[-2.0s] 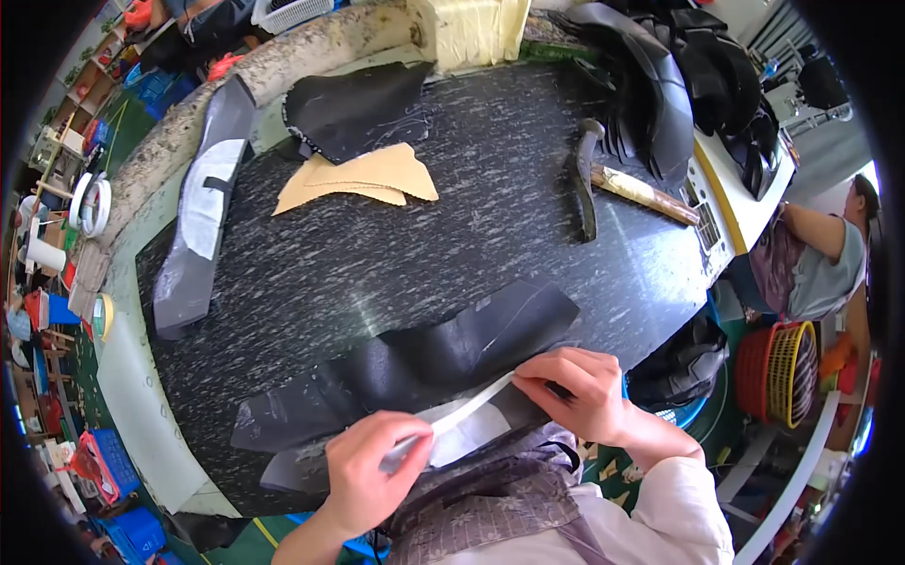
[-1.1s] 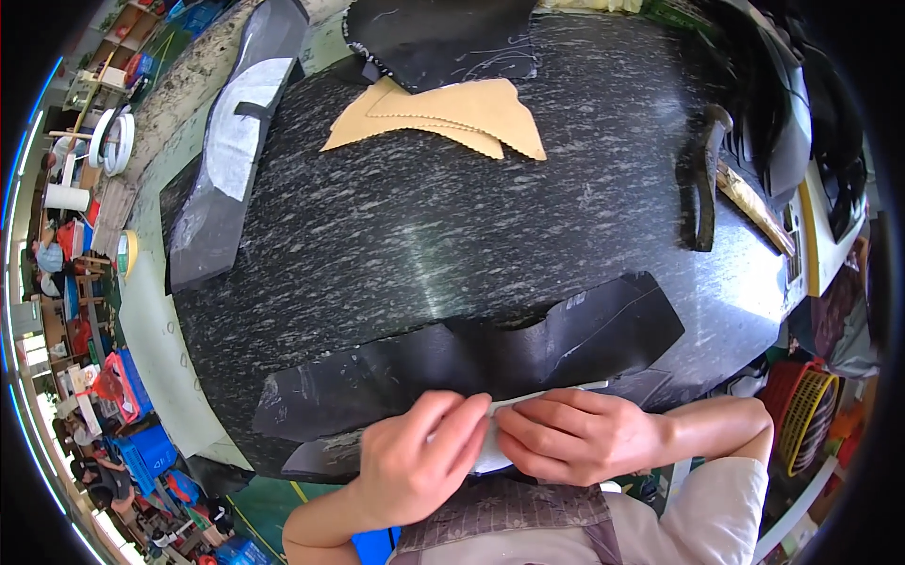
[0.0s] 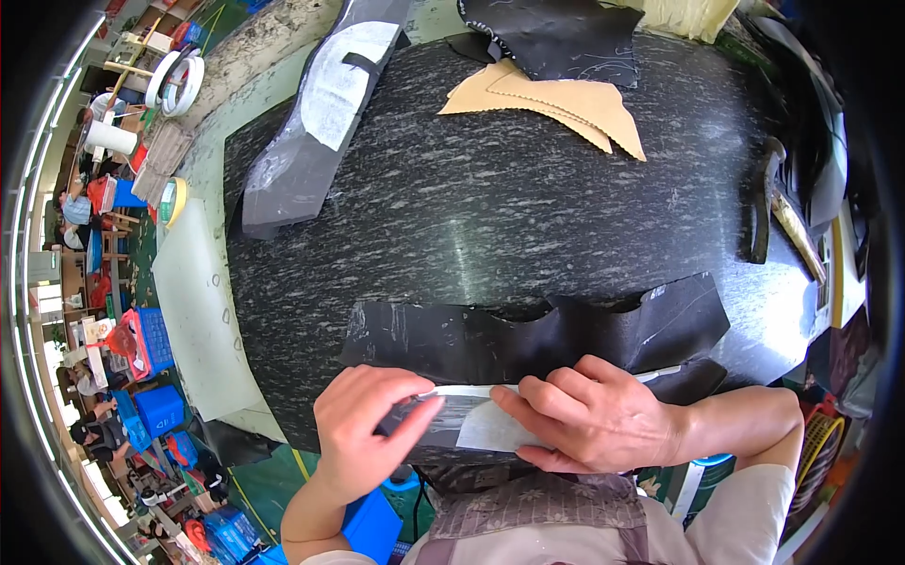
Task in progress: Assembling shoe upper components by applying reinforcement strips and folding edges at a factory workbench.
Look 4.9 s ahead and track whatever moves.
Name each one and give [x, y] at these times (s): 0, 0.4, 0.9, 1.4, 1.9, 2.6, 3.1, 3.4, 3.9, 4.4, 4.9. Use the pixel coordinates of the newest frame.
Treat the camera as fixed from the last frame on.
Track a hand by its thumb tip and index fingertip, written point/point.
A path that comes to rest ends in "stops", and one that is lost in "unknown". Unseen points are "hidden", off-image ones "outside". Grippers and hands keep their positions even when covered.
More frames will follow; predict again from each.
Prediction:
black leather shoe upper: [523, 367] [533, 363] [543, 355] [516, 376] [521, 409] [549, 407] [535, 397] [532, 401] [559, 423] [556, 425] [539, 431]
white reinforcement strip: [516, 388] [529, 384] [549, 383] [549, 383] [549, 383] [549, 383] [549, 383] hidden hidden hidden hidden
left hand: [436, 395]/[431, 385] [416, 391]/[393, 359] [509, 460]/[519, 423] [600, 426]/[608, 411] [595, 433]/[632, 393] [600, 436]/[625, 392] [581, 447]/[588, 413] [530, 434]/[526, 423] [509, 447]/[523, 417] [503, 436]/[536, 408] [471, 430]/[480, 414]
right hand: [525, 449]/[503, 393] [541, 454]/[513, 396] [580, 457]/[567, 425] [564, 459]/[566, 437] [643, 418]/[641, 397] [694, 379]/[681, 368] [618, 470]/[623, 390] [607, 460]/[584, 425] [612, 442]/[594, 413] [595, 454]/[583, 430] [574, 467]/[568, 446]

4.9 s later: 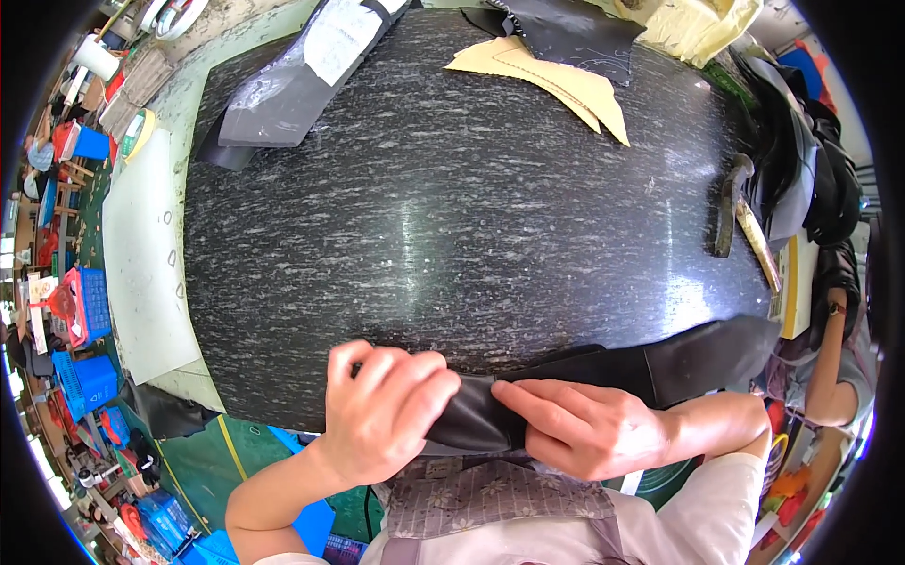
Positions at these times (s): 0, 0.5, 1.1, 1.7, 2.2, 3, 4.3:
black leather shoe upper: [502, 407] [470, 402] [523, 403] [592, 352] [783, 151] hidden hidden
black leather shoe upper: [322, 54] [322, 54] [322, 54] [322, 54] [322, 54] [460, 270] [422, 318]
left hand: [434, 399]/[447, 379] [412, 407]/[423, 379] [445, 449]/[498, 403] [522, 438]/[557, 425] [493, 265]/[517, 210] [385, 441]/[358, 424] outside/[318, 558]
right hand: [543, 443]/[537, 419] [517, 432]/[485, 402] [574, 426]/[577, 407] [568, 420]/[590, 413] [808, 165]/[817, 170] [539, 353]/[484, 329] [338, 397]/[262, 406]

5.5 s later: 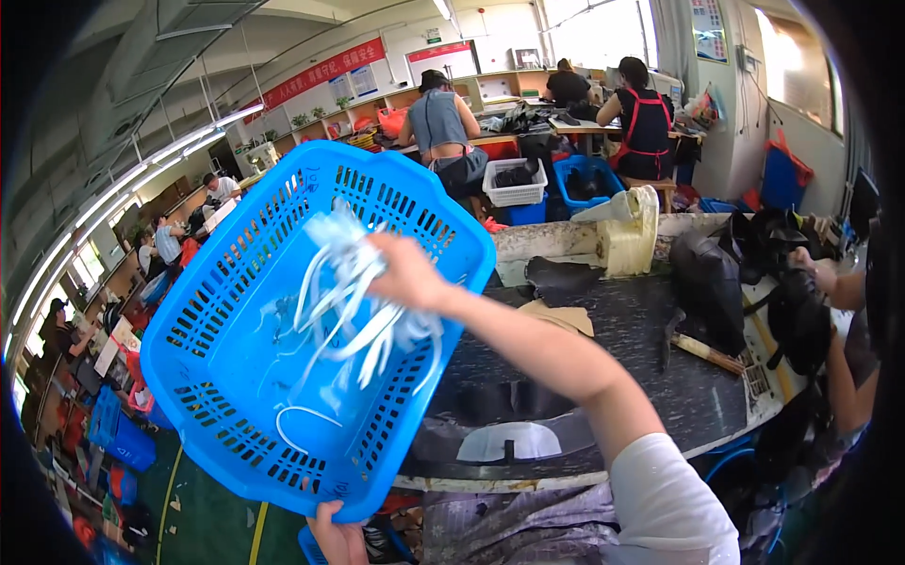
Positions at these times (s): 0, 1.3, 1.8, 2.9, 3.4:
blue plastic basket: [318, 332] [311, 327] [340, 311] [177, 445] outside
bundle of pale blue-white strips: [353, 282] [561, 278] stops
few loose white strips: [294, 417] [294, 417] [397, 358] hidden hidden
left hand: [329, 503]/[328, 490] [402, 498]/[350, 479] [366, 485]/[325, 474] outside unknown
right hand: [358, 290]/[353, 254] [337, 401]/[340, 382] [427, 350]/[422, 343] [587, 220]/[579, 216] unknown

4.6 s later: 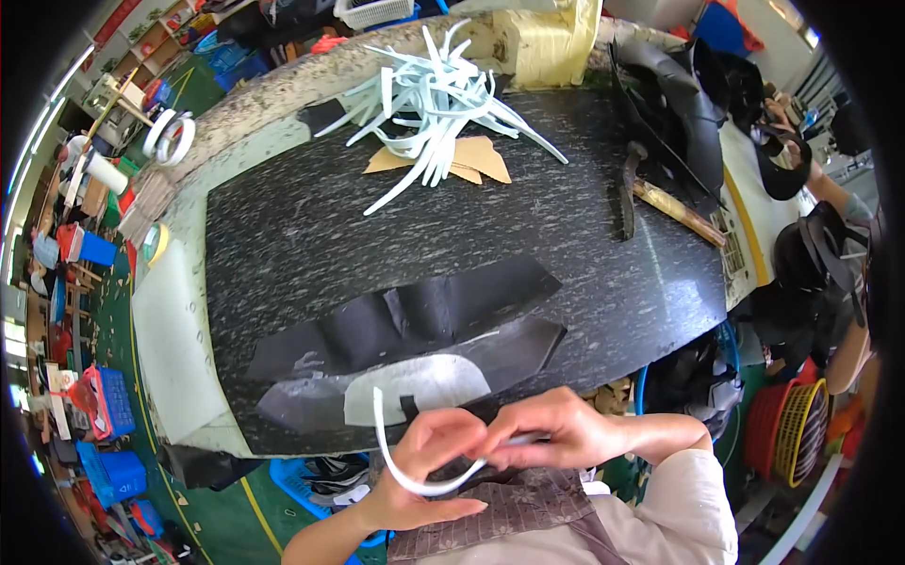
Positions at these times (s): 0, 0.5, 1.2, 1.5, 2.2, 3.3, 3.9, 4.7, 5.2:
black leather shoe upper: [413, 350] [413, 350] [413, 350] [413, 350] [413, 350] [441, 374] [446, 350] [425, 387] [417, 393]
white reinforcement strip: [421, 489] [412, 337] [401, 317] [389, 327] [346, 345] [357, 375] [398, 390] stops
left hand: [480, 497]/[482, 432] [420, 398]/[419, 380] [416, 383]/[416, 365] [396, 392]/[394, 380] [343, 402]/[339, 388] [451, 449]/[461, 397] [443, 425]/[450, 399] [503, 400]/[505, 387] [494, 379]/[502, 335]
right hand: [498, 460]/[481, 447] [504, 354]/[503, 337] [498, 369]/[462, 350] [471, 396]/[441, 376] [419, 431]/[396, 386] [501, 414]/[489, 404] [482, 421]/[470, 400] [491, 455]/[486, 432] [534, 368]/[540, 354]

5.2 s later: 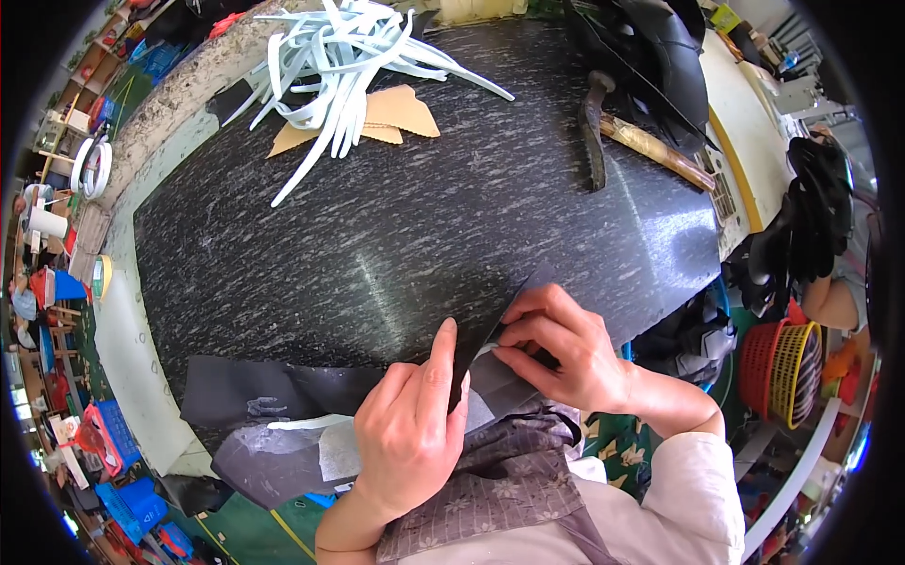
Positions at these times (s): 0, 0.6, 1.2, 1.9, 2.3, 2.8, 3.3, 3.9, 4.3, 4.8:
black leather shoe upper: [365, 403] [410, 422] [410, 429] [422, 414] [436, 417] [423, 427] [408, 436] [392, 440] [423, 428] [458, 387]
left hand: [450, 377]/[451, 326] [485, 424]/[498, 378] [491, 424]/[499, 386] [344, 432]/[337, 401] [380, 445]/[373, 425] [351, 455]/[340, 421] [341, 437]/[303, 397] [325, 454]/[330, 424] [387, 477]/[385, 436] [411, 455]/[425, 413]
right hand: [499, 354]/[504, 339] [542, 352]/[507, 331] [526, 442]/[492, 386] [517, 398]/[473, 383] [486, 427]/[445, 403] [464, 434]/[447, 423] [450, 454]/[439, 443] [434, 450]/[391, 438] [434, 445]/[387, 439] [505, 424]/[481, 413]

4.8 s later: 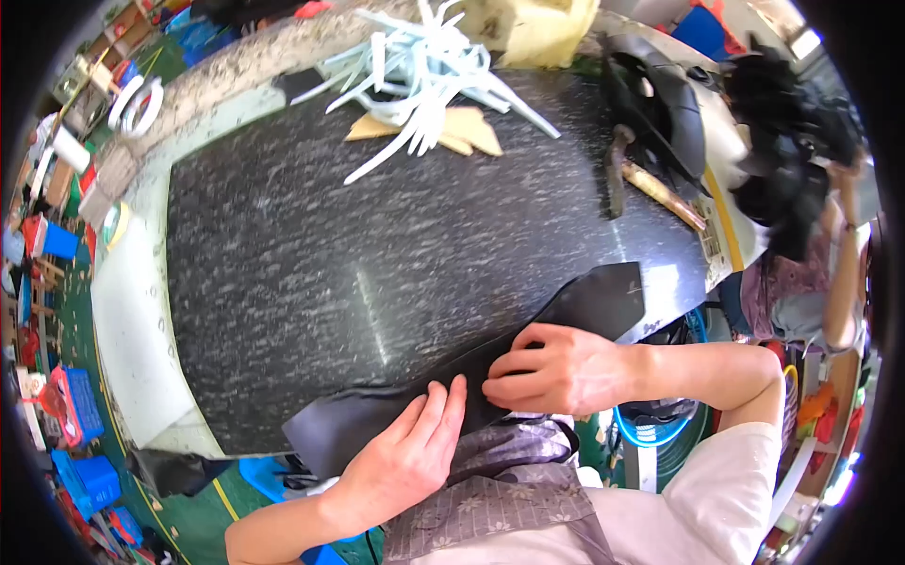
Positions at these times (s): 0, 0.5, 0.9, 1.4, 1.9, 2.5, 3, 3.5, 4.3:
black leather shoe upper: [474, 381] [577, 254] [654, 102] [650, 75] hidden hidden hidden hidden hidden
stack of black and grey shoe uppers: hidden hidden hidden hidden [316, 481] [316, 481] [317, 489] [294, 516] outside
left hand: [431, 441]/[449, 399] [262, 264]/[254, 198] [496, 348]/[521, 333] [282, 483]/[287, 470] [347, 504]/[339, 503] [362, 431]/[326, 444] [356, 461]/[340, 453] [330, 553]/[318, 547] unknown
right hand: [524, 408]/[504, 397] [598, 283]/[622, 267] [643, 146]/[653, 101] [666, 125]/[671, 72] [634, 92]/[634, 64] [385, 418]/[332, 405] [400, 421]/[359, 428] [320, 441]/[277, 443] [167, 562]/[165, 541]

